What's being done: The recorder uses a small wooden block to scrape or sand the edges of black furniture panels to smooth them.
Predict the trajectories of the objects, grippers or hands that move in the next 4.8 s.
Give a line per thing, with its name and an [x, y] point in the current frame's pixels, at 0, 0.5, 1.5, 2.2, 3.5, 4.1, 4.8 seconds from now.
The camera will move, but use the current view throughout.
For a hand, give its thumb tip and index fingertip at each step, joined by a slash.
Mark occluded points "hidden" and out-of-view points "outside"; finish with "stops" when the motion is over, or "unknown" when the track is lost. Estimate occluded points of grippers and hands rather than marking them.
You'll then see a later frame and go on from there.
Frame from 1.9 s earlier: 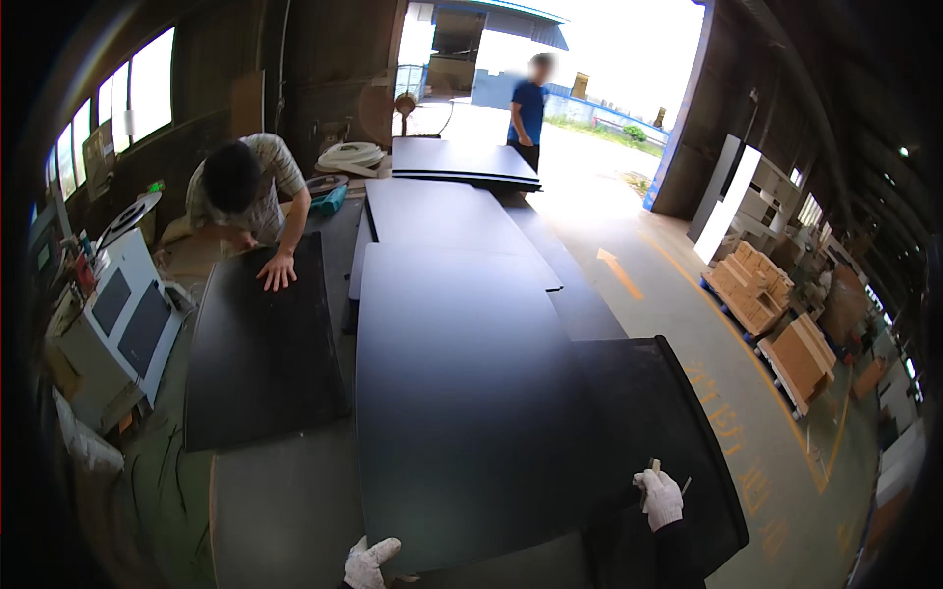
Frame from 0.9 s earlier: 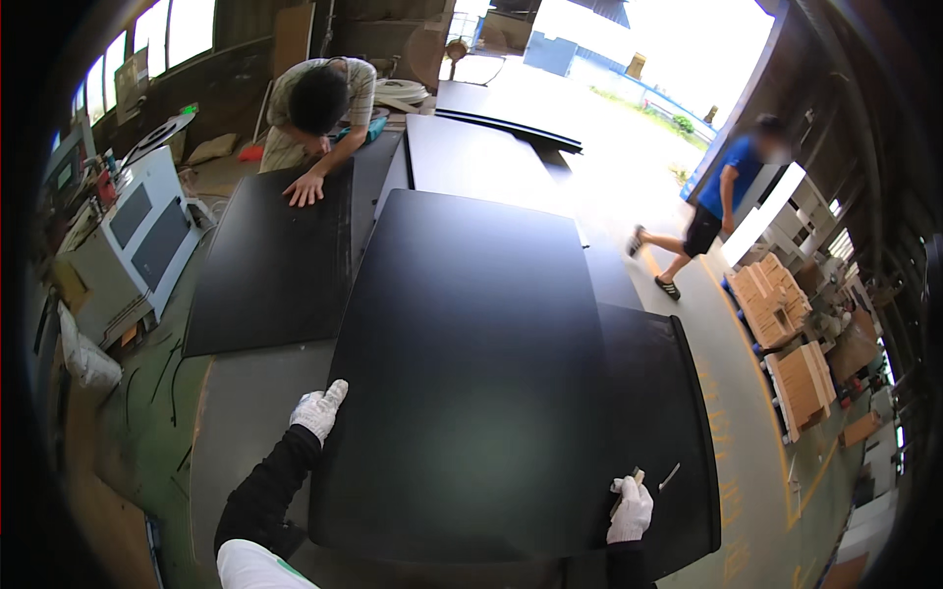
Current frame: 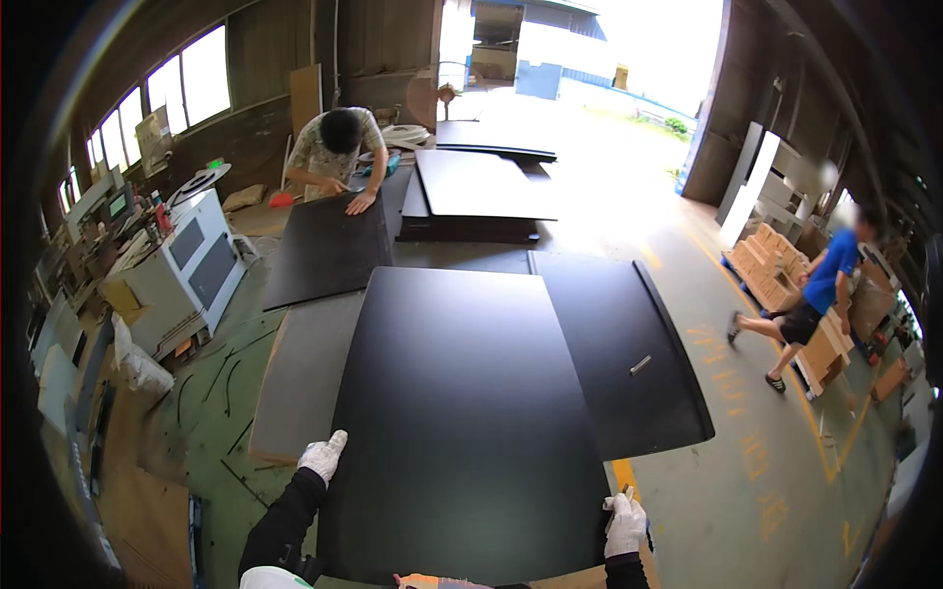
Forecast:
flat black furniture panel: [464, 412] [446, 427] [474, 416] [463, 442] hidden [462, 450] [469, 450]
small wooden sanding block: [626, 496] [600, 515] [596, 530] [575, 587] [568, 545] [550, 543] [569, 547]
left hand: [339, 431]/[333, 453] [337, 447]/[328, 465] [384, 424]/[383, 403] [377, 430]/[383, 406] unknown
right hand: [622, 499]/[610, 504] [592, 512]/[582, 518] [590, 523]/[582, 529] [567, 588]/[565, 587] [559, 552]/[562, 552] [547, 555]/[548, 555] [559, 557]/[561, 555]

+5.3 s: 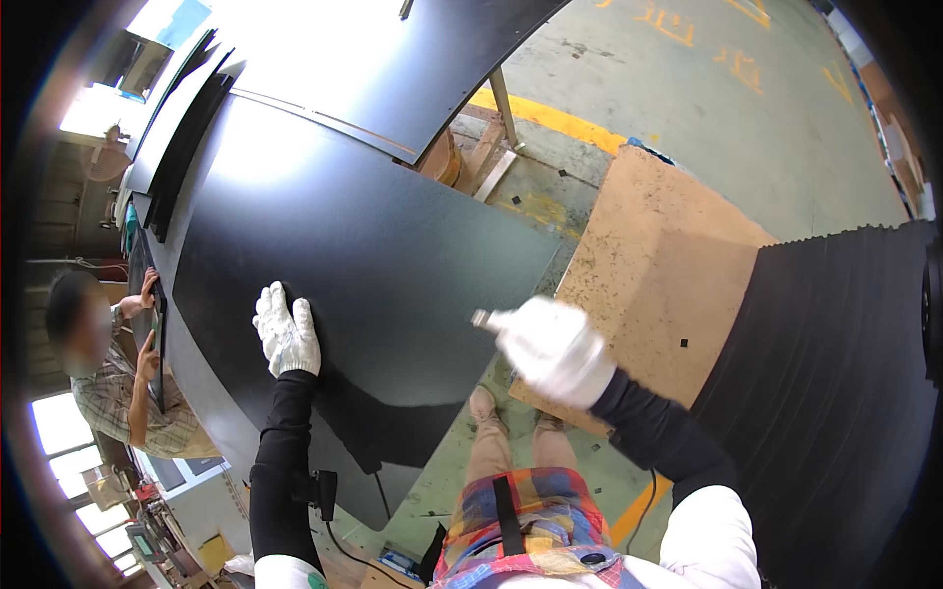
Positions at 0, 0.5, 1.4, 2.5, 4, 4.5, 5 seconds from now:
flat black furniture panel: [346, 280] [349, 278] [348, 276] [348, 276] [336, 262] [338, 272] [355, 272]
small wooden sanding block: [488, 321] [479, 357] [576, 215] [572, 254] [565, 264] [572, 243] [596, 228]
right hand: [511, 342]/[505, 328] [509, 352]/[498, 342] [575, 236]/[577, 225] [572, 248]/[567, 249] [560, 258]/[552, 251] [574, 236]/[561, 237] [587, 245]/[589, 239]

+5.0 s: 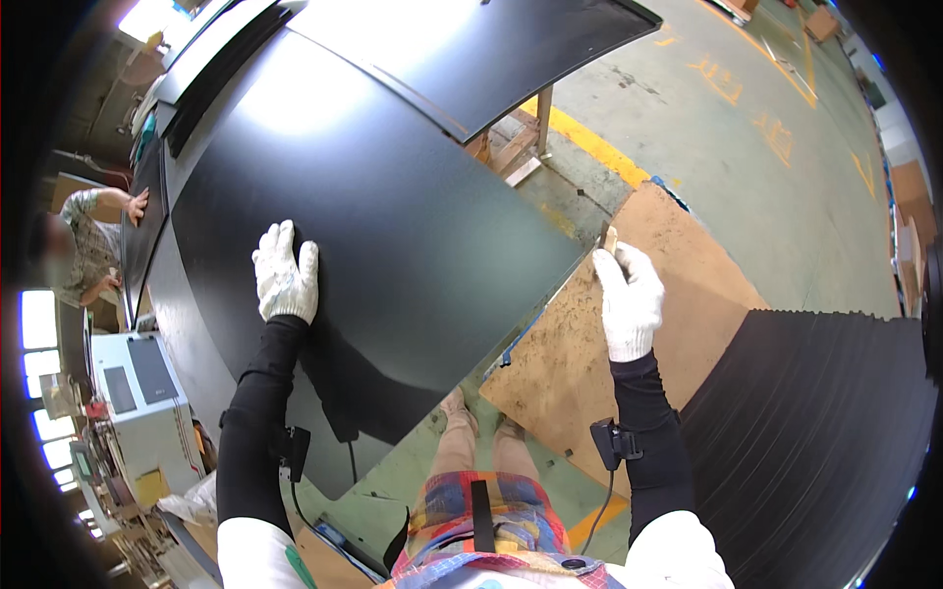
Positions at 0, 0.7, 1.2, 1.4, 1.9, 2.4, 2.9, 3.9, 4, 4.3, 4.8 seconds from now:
flat black furniture panel: [361, 228] [342, 223] [352, 223] [354, 236] [350, 260] [339, 263] [328, 281] [320, 298] [320, 298] [323, 299] [332, 294]
small wooden sanding block: [609, 244] [537, 260] [558, 246] [479, 329] [485, 335] [494, 362] [408, 429] [371, 478] [372, 471] [364, 467] [372, 472]
left hand: [309, 246]/[285, 223] [306, 248]/[283, 225] [278, 313]/[259, 284] [256, 351]/[234, 331] [263, 346]/[237, 326] [270, 334]/[244, 313] [266, 334]/[242, 311] [267, 333]/[245, 310] [267, 332]/[245, 309] [269, 331]/[247, 309] [271, 328]/[251, 305]
right hand: [596, 258]/[599, 253] [548, 273]/[559, 280] [566, 266]/[575, 271] [500, 338]/[494, 325] [498, 350]/[490, 337] [474, 377]/[475, 367] [415, 442]/[406, 434] [367, 488]/[365, 481] [370, 484]/[373, 478] [362, 478]/[369, 478] [375, 479]/[376, 479]

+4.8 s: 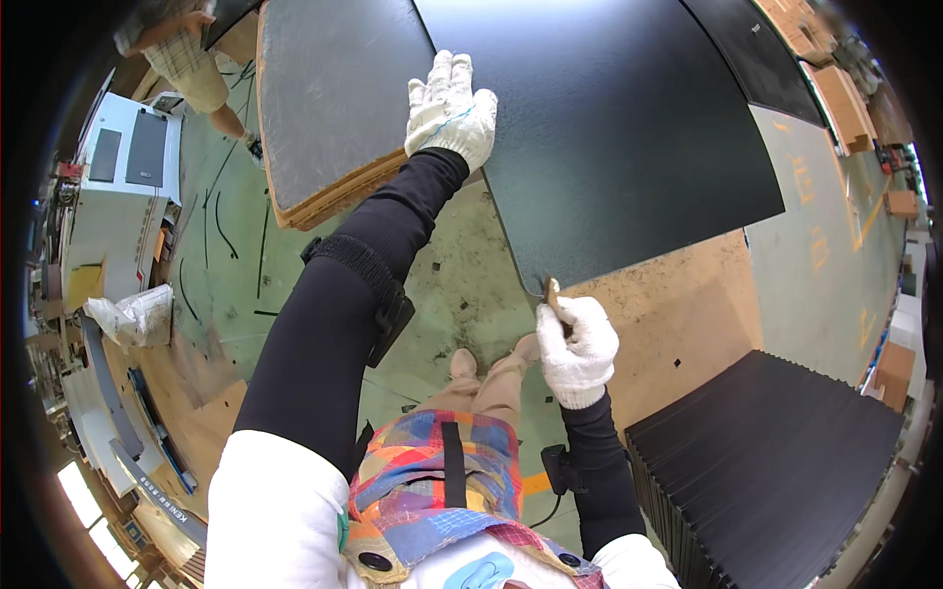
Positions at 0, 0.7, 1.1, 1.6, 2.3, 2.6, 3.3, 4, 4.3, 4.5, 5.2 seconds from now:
flat black furniture panel: [592, 106] [589, 104] [589, 102] [585, 102] [563, 90] [563, 91] [554, 87] [570, 81] [575, 84] [578, 88] [582, 104]
small wooden sanding block: [553, 296] [569, 280] [685, 240] [696, 231] [673, 235] [757, 202] [738, 205] [692, 235] [761, 204] [774, 209] [691, 225]
left hand: [482, 90]/[459, 58] [477, 93]/[450, 58] [469, 92]/[445, 58] [441, 100]/[421, 63] [406, 95]/[375, 74] [403, 98]/[373, 76] [393, 95]/[367, 71] [411, 99]/[385, 75] [418, 100]/[390, 75] [423, 99]/[395, 73] [440, 85]/[409, 64]
right hand: [547, 307]/[555, 306] [571, 300]/[575, 292] [672, 259]/[675, 258] [689, 247]/[693, 242] [680, 252]/[680, 236] [756, 214]/[756, 215] [735, 218]/[736, 216] [699, 250]/[697, 240] [758, 215]/[758, 216] [768, 215]/[771, 214] [691, 238]/[695, 228]

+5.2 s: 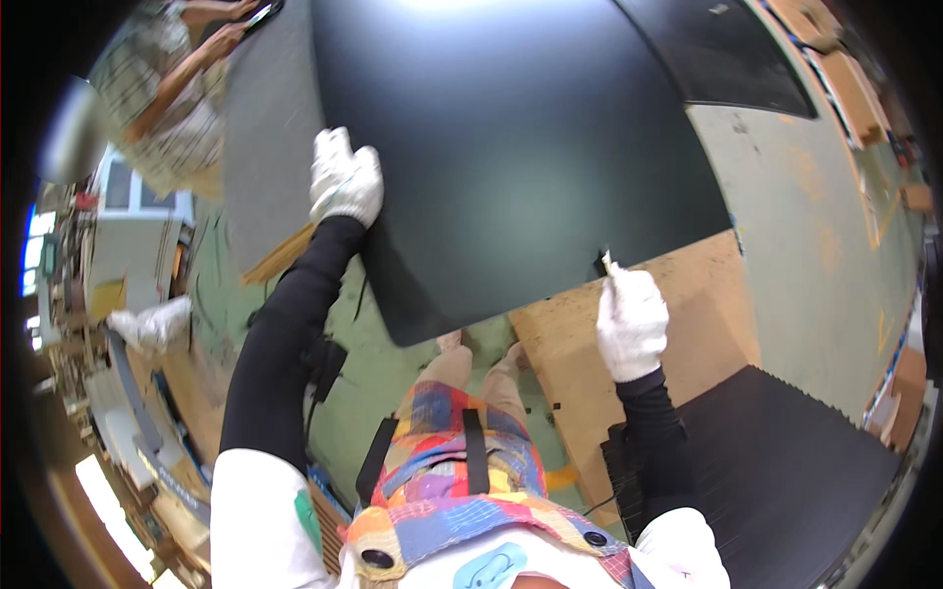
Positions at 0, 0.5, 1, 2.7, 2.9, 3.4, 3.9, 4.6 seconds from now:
flat black furniture panel: [508, 140] [513, 141] [497, 71] [434, 247] [383, 231] [401, 183] [457, 163] [443, 195]
small wooden sanding block: [610, 267] [391, 370] [523, 304] [648, 450] [652, 361] [684, 209] [738, 246] [613, 310]
left hand: [362, 149]/[338, 131] [402, 136]/[371, 114] [434, 340]/[426, 288] [349, 382]/[351, 377] [332, 385]/[332, 379] [391, 339]/[393, 327] [383, 315]/[386, 307] [353, 350]/[366, 335]
right hand: [609, 281]/[615, 270] [401, 380]/[399, 374] [527, 302]/[530, 291] [652, 446]/[647, 444] [656, 355]/[650, 353] [678, 197]/[678, 204] [730, 252]/[734, 250] [626, 325]/[635, 313]

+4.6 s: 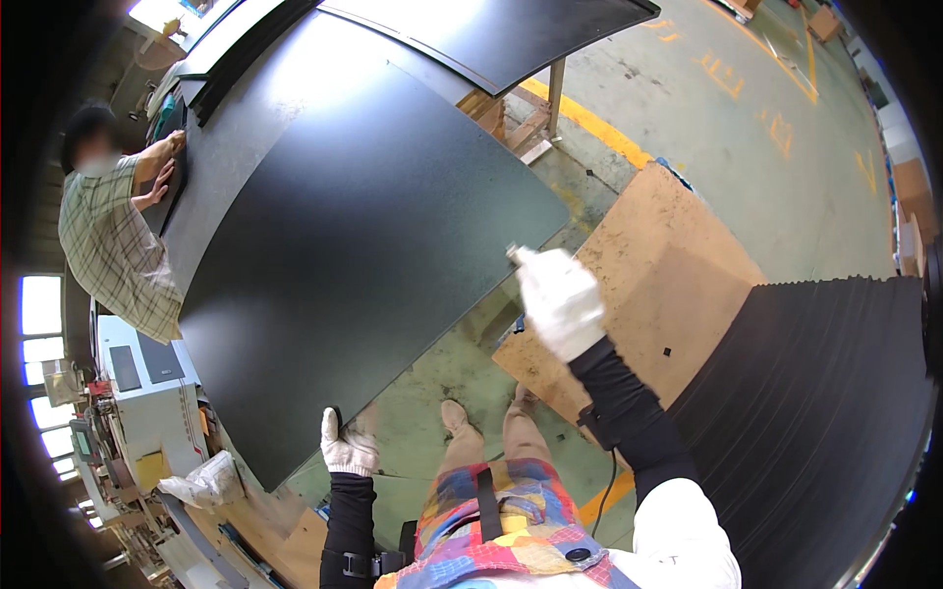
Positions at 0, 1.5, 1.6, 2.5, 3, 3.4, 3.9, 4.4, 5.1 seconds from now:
flat black furniture panel: [354, 250] [331, 280] [326, 282] [350, 266] [353, 255] [359, 251] [348, 250] stops
small wooden sanding block: [517, 256] [381, 368] [403, 353] [555, 227] [540, 218] [566, 199] [559, 198] [553, 193] [551, 210]
left hand: [327, 411]/[338, 396] [334, 397]/[337, 391] [333, 399]/[338, 394] [327, 402]/[335, 395] [306, 402]/[325, 391] stops
right hand: [539, 264]/[540, 247] [382, 374]/[379, 364] [401, 360]/[399, 351] [537, 250]/[544, 245] [538, 232]/[545, 228] [566, 211]/[567, 199] [555, 215]/[555, 201] [561, 208]/[559, 191] [558, 219]/[550, 208]

